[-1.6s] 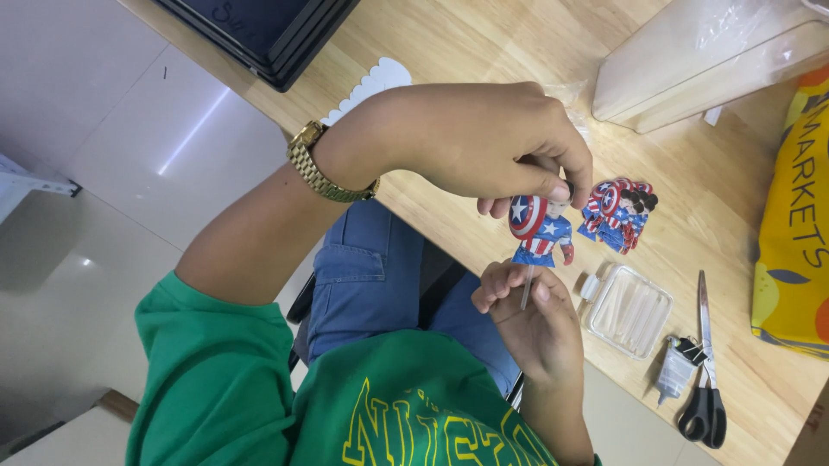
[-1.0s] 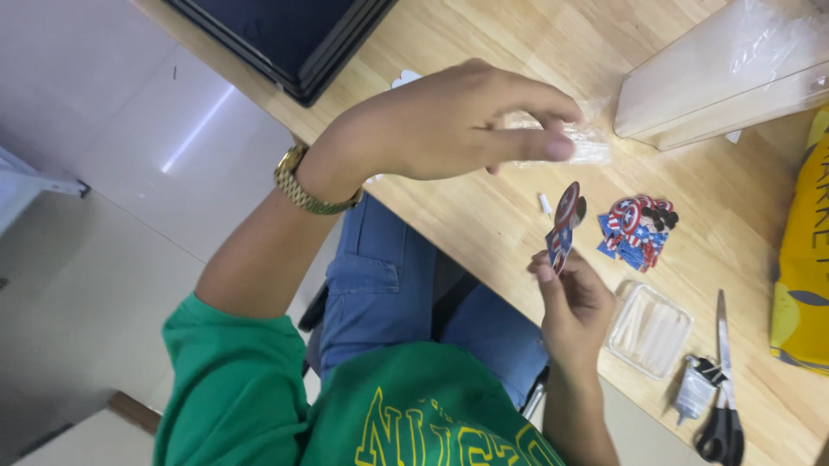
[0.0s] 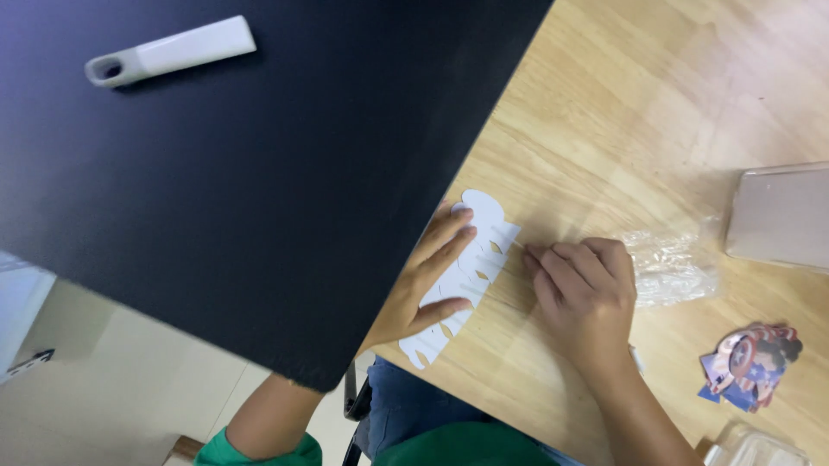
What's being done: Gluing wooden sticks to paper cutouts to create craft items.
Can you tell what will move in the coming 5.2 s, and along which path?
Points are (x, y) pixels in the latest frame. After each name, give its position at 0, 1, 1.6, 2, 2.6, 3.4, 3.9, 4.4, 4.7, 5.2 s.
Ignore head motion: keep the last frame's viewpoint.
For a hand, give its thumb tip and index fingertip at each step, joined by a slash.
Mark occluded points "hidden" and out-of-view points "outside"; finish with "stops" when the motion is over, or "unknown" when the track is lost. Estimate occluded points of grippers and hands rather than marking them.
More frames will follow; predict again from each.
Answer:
Captain America paper cutout with stick: (487, 220) (485, 218) (491, 216) (498, 222) (506, 247) stops
left hand: (472, 304)/(478, 234) (472, 310)/(476, 240) (480, 313)/(487, 225) (489, 313)/(495, 231) (474, 340)/(493, 263) unknown
right hand: (541, 261)/(536, 258) (537, 242)/(535, 247) (537, 242)/(526, 233) (555, 246)/(526, 244) (576, 326)/(575, 315) outside outside outside outside outside

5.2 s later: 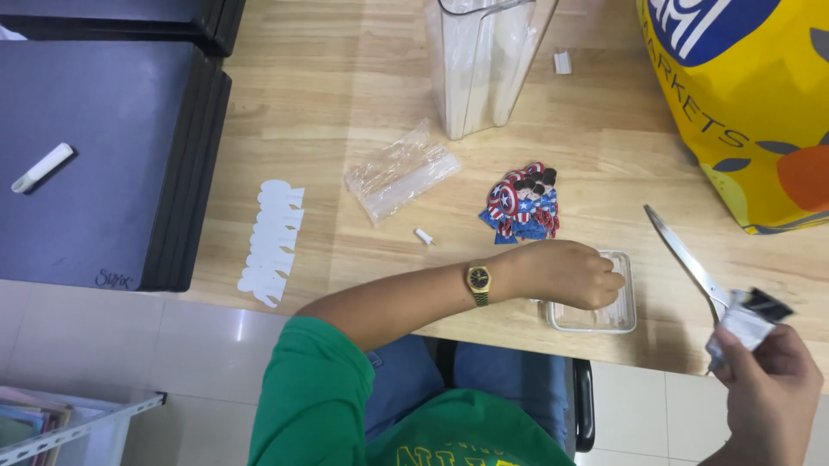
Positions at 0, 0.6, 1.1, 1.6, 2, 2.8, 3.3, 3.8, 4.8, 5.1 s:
glue tube with black binder clip: (742, 328) (754, 321) (772, 332) (766, 342) (758, 416) (815, 433) outside (669, 351) (590, 325) (628, 347)
clear plastic bag of sticks: (404, 175) (420, 166) (564, 138) (583, 143) stops
small white glue cap: (424, 236) (424, 236) (424, 236) (424, 236) (426, 233) (613, 227) stops
thin translucent stick: hidden hidden hidden hidden hidden hidden hidden (540, 368) (510, 370) (477, 337)
left hand: (601, 270)/(587, 290) (436, 197)/(414, 149) (519, 147)/(559, 128) (524, 164)/(535, 159) (409, 225)/(416, 234) (600, 217)/(599, 221) (573, 226)/(572, 243) (541, 351)/(558, 351) (512, 369)/(520, 360) (487, 349)/(482, 335)
right hand: (724, 329)/(737, 330) (775, 323)/(754, 306) (784, 341)/(768, 316) (764, 347)/(767, 328) (711, 419)/(766, 409) outside outside (699, 348)/(685, 332) (610, 316)/(617, 316) (662, 345)/(658, 326)

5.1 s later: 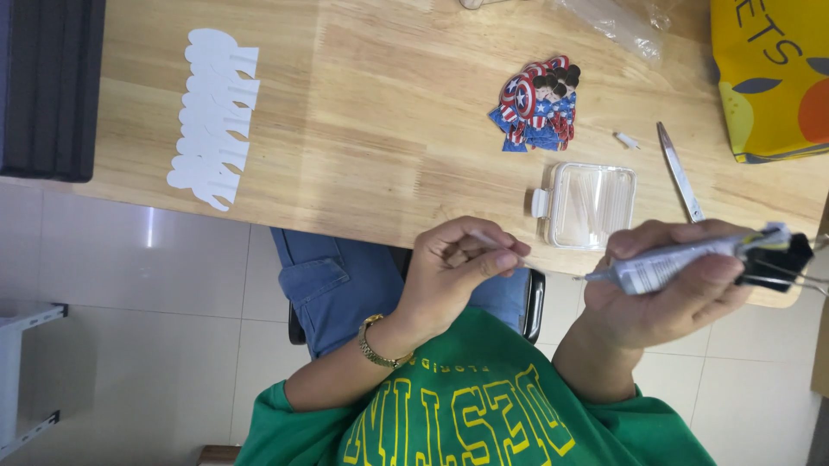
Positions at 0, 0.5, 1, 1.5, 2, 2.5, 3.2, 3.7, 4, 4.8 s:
glue tube with black binder clip: (680, 264) (678, 261) (646, 284) (636, 283) (637, 281) (638, 280) (647, 279) (631, 275) (641, 290) (641, 288)
thin translucent stick: (505, 251) (543, 297) (547, 328) (545, 331) (544, 332) (544, 333) (544, 337) (540, 324) stops
left hand: (516, 265)/(512, 248) (559, 304)/(565, 289) (548, 334)/(552, 318) (546, 337)/(550, 322) (547, 338)/(548, 324) (547, 339)/(548, 325) (548, 340)/(550, 329) (544, 330)/(549, 314) stops
right hand: (727, 263)/(715, 244) (741, 269)/(696, 235) (687, 276)/(703, 254) (676, 274)/(679, 266) (675, 271)/(686, 259) (675, 271)/(692, 262) (688, 278)/(711, 258) (657, 277)/(686, 290) (671, 290)/(719, 291) (676, 285)/(712, 277)

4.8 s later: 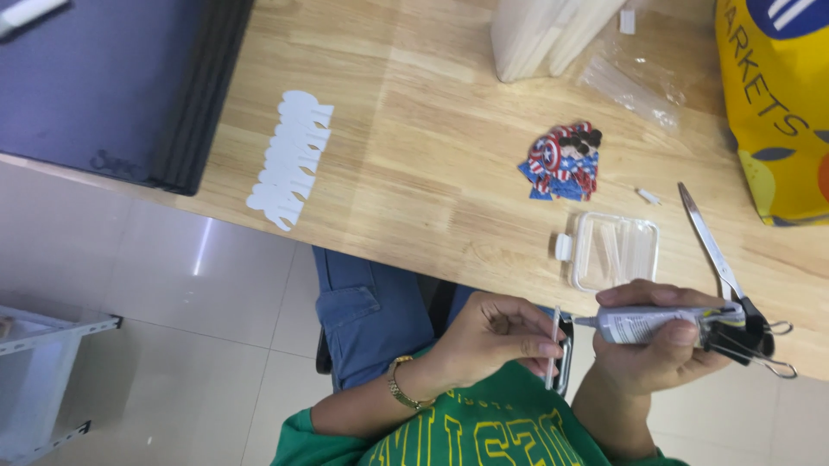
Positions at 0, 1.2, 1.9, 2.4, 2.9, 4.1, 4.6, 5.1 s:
glue tube with black binder clip: (653, 324) (648, 334) (658, 339) (658, 341) (641, 322) hidden (740, 288) (692, 290)
thin translucent stick: (552, 348) (553, 350) (555, 353) (554, 354) (552, 350) (494, 293) (493, 285) (513, 283)
left hand: (555, 350)/(562, 338) (554, 354)/(559, 342) (557, 359)/(561, 347) (556, 359)/(560, 348) (555, 353)/(560, 341) (501, 295)/(498, 282) (496, 286)/(497, 279) (514, 282)/(514, 273)
right hand: (685, 322)/(720, 317) (674, 334)/(698, 328) (690, 336)/(745, 339) (691, 338)/(753, 350) (662, 320)/(696, 319) outside (756, 299)/(794, 301) (687, 266)/(705, 253)

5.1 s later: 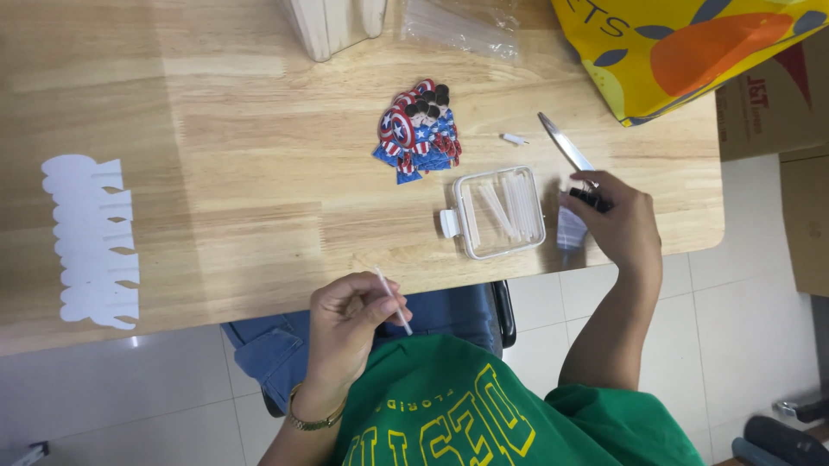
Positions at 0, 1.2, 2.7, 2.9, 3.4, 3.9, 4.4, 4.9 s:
thin translucent stick: (394, 302) (490, 261) hidden hidden (444, 254) (440, 276) (452, 284) (427, 320)
Captain America paper cutout: hidden (407, 133) (397, 243) (389, 253) (378, 257) (371, 284) (344, 298) (335, 329)
left hand: (394, 300)/(391, 290) (423, 172)/(400, 126) (393, 267)/(387, 253) (378, 276)/(377, 264) (406, 299)/(393, 233) (382, 326)/(404, 271) (361, 338)/(377, 276) (352, 378)/(364, 296)
right hand: (564, 201)/(576, 182) (493, 255)/(479, 257) (468, 241)/(460, 241) (462, 240)/(453, 240) (454, 266)/(441, 266) (454, 288)/(440, 288) (456, 298)/(445, 292) (429, 324)/(427, 317)

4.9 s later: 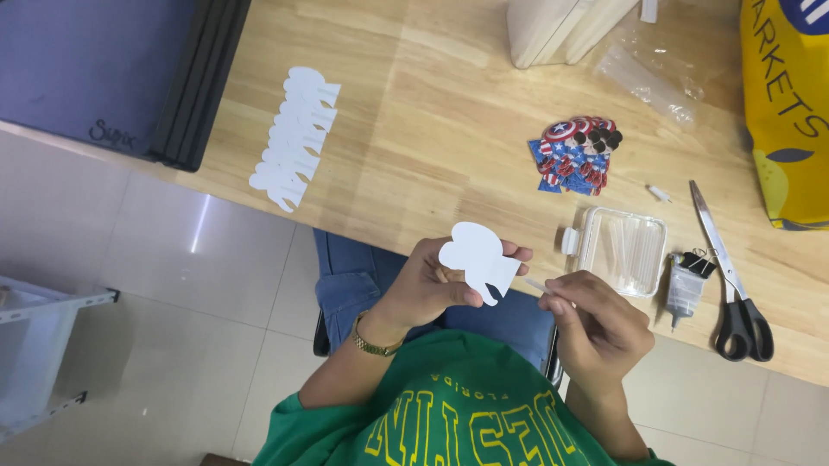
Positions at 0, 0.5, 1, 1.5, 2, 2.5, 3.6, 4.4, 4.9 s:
thin translucent stick: (549, 291) (519, 302) (513, 301) (513, 299) (514, 299) (515, 299) (516, 293) (453, 243) (453, 243)
Captain America paper cutout: (479, 259) (471, 266) (472, 274) (473, 275) (474, 275) (477, 274) (476, 272) (426, 235) (427, 234)
left hand: (482, 301)/(510, 245) (466, 309)/(501, 264) (466, 318)/(504, 267) (468, 316)/(505, 267) (469, 317)/(500, 272) (471, 317)/(508, 269) (464, 314)/(506, 253) (428, 242)/(429, 233) (427, 242)/(434, 231)
right hand: (551, 295)/(550, 289) (530, 309)/(538, 302) (525, 310)/(532, 303) (525, 308)/(532, 302) (523, 308)/(531, 302) (525, 308)/(533, 300) (527, 303)/(534, 295) (467, 248)/(470, 240) (457, 241)/(458, 236)

